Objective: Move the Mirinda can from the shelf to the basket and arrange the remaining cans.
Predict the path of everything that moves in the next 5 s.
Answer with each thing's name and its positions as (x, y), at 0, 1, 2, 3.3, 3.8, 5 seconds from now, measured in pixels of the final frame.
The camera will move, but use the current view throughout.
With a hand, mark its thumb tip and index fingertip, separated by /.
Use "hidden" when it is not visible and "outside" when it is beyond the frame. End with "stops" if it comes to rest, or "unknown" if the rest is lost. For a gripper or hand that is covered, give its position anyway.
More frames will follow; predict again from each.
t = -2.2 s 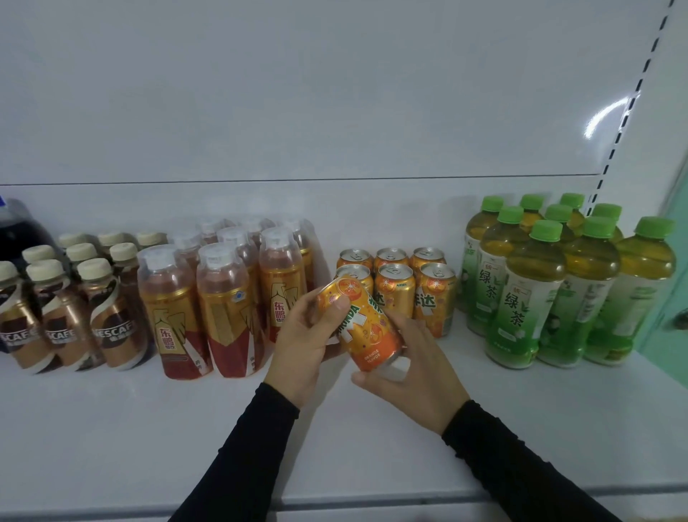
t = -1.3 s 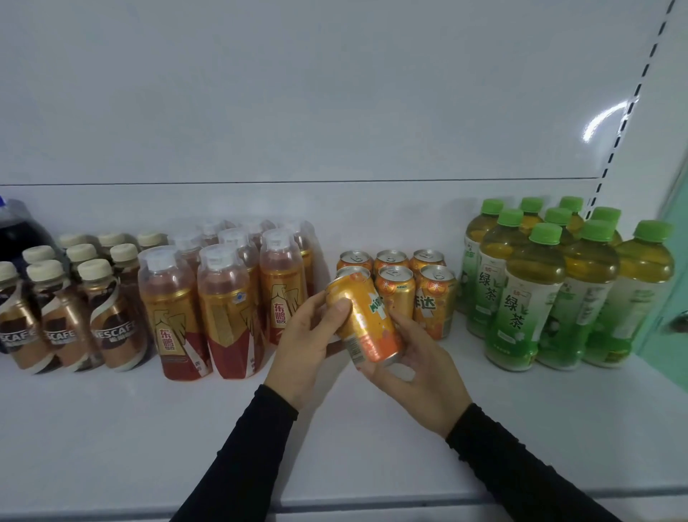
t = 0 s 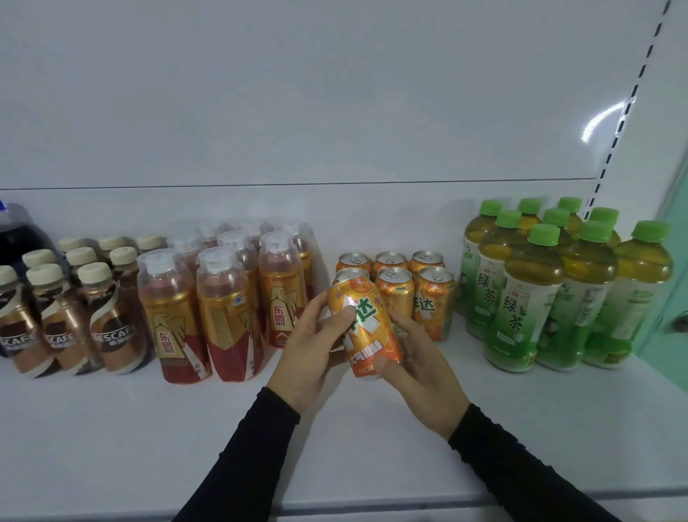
orange Mirinda can: (365, 326) (362, 321) (372, 296) (364, 294) (386, 319) (504, 376)
left hand: (352, 312)/(349, 293) (353, 313)/(341, 290) (352, 266)/(365, 277) (368, 288)/(332, 246) (399, 348)/(386, 286) (499, 375)/(480, 327)
right hand: (370, 359)/(379, 311) (356, 374)/(379, 308) (369, 335)/(399, 274) (375, 335)/(385, 286) (372, 359)/(392, 300) (496, 410)/(550, 351)

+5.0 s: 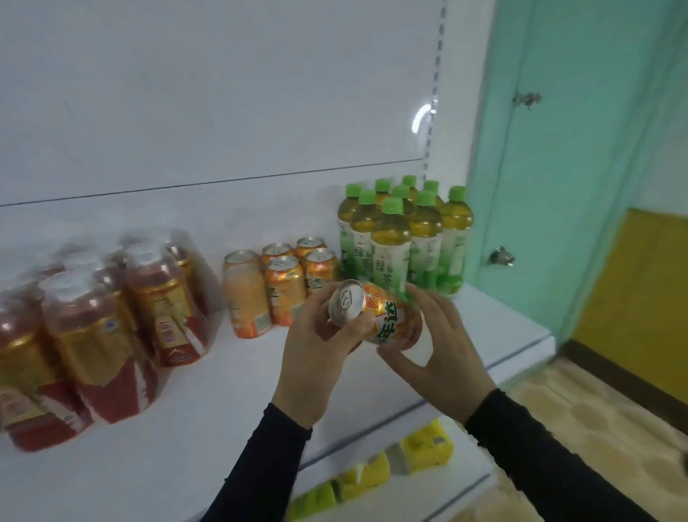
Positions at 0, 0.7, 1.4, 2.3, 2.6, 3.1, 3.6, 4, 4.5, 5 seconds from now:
orange Mirinda can: (375, 315) outside outside outside outside outside outside outside hidden hidden
left hand: (374, 318)/(355, 286) outside outside outside outside outside outside outside outside (427, 438)/(363, 382)
right hand: (380, 348)/(408, 292) outside outside outside outside outside outside outside outside (514, 401)/(478, 335)

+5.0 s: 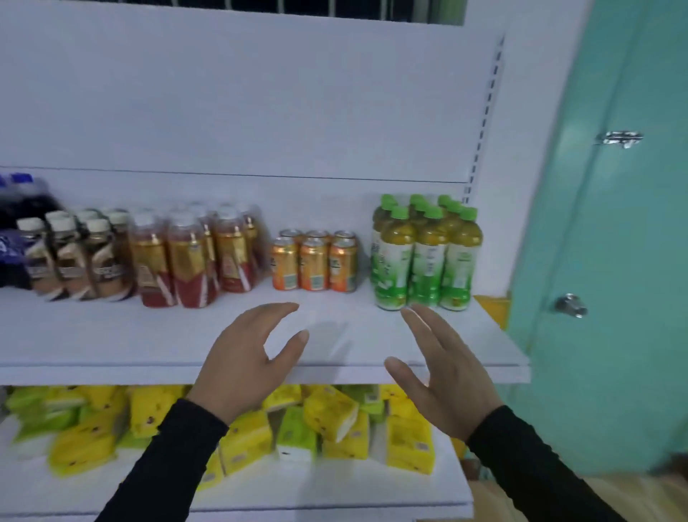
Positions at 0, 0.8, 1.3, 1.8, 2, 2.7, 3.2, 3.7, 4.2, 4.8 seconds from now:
left hand: (304, 335)/(300, 308) (289, 265)/(278, 250) (291, 267)/(280, 249) (269, 255)/(267, 247) (263, 251)/(269, 244) (259, 246)/(265, 241) (263, 249)/(261, 239) (261, 245)/(259, 237) (259, 243)/(266, 240) (260, 243)/(266, 236)
right hand: (389, 351)/(403, 313) (313, 286)/(323, 260) (294, 278)/(307, 262) (255, 287)/(277, 259) (263, 280)/(279, 260) (267, 278)/(283, 260) (260, 281)/(283, 257) (258, 285)/(287, 254) (269, 270)/(278, 260) (275, 267)/(287, 257)

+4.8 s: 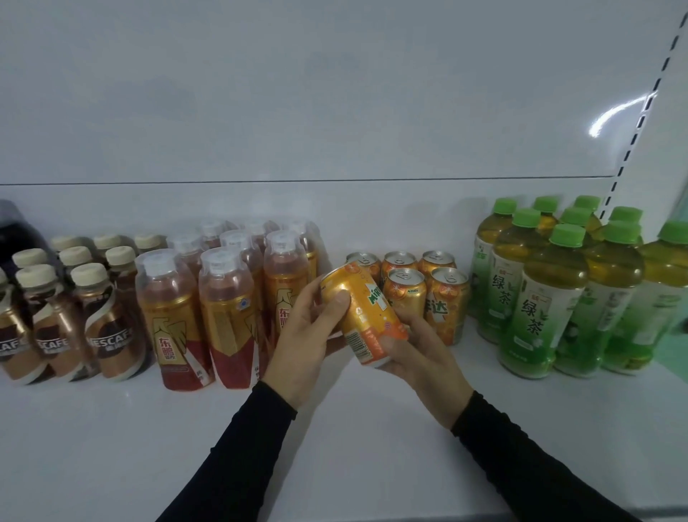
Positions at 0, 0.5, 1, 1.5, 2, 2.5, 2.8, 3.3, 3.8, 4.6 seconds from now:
orange Mirinda can: (364, 314) (368, 308) (371, 303) (372, 311) (376, 314) (364, 309) (363, 304) (369, 311) (389, 322) (434, 368)
left hand: (346, 296)/(343, 276) (328, 288)/(340, 275) (376, 311)/(336, 262) (346, 293)/(365, 302) (348, 292)/(359, 305) (348, 293)/(337, 288) (351, 297)/(333, 275) (368, 320)/(344, 268) (389, 348)/(373, 289) (437, 365)/(422, 312)
right hand: (383, 342)/(377, 307) (364, 342)/(382, 304) (372, 342)/(391, 299) (366, 348)/(393, 295) (369, 348)/(398, 294) (361, 352)/(387, 301) (362, 354)/(390, 302) (360, 354)/(380, 298) (372, 355)/(392, 305) (486, 427)/(531, 348)

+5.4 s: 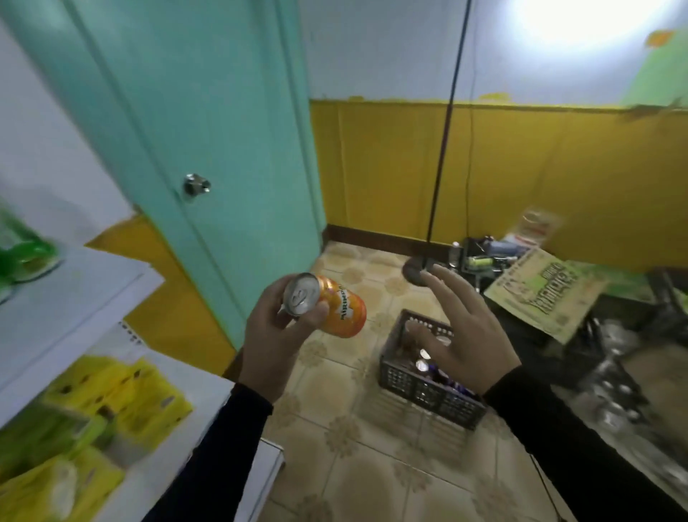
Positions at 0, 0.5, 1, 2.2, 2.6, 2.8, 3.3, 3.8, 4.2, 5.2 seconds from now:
orange Mirinda can: (326, 306) (420, 269) (417, 290) (423, 381) (424, 377) (424, 373) (424, 373) (424, 373) hidden hidden
left hand: (323, 305)/(310, 279) (427, 280)/(423, 259) (424, 298)/(417, 286) (422, 387)/(417, 378) (421, 381)/(416, 378) (422, 358)/(419, 356) (427, 237)/(420, 233) (353, 144)/(344, 139) (207, 184)/(176, 179) outside
right hand: (409, 319)/(422, 276) (471, 284)/(490, 267) (456, 308)/(467, 296) (440, 369)/(446, 375) (439, 370)/(446, 378) (442, 357)/(448, 363) (444, 255)/(454, 249) (409, 165)/(415, 149) (302, 176)/(294, 146) outside

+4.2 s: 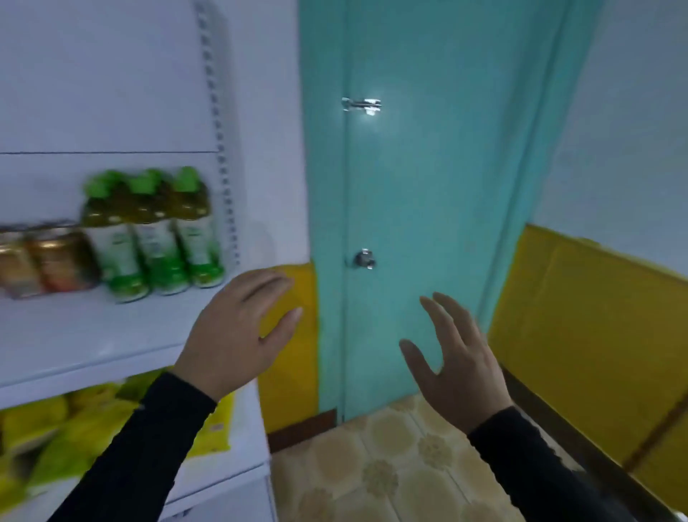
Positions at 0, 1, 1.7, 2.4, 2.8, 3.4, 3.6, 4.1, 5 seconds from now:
orange Mirinda can: hidden outside (18, 263) outside outside outside outside outside outside
left hand: (298, 307)/(290, 284) outside (31, 258)/(23, 240) outside outside outside outside outside outside
right hand: (407, 339)/(424, 301) (25, 297)/(78, 271) (41, 265)/(75, 227) outside outside outside outside outside outside

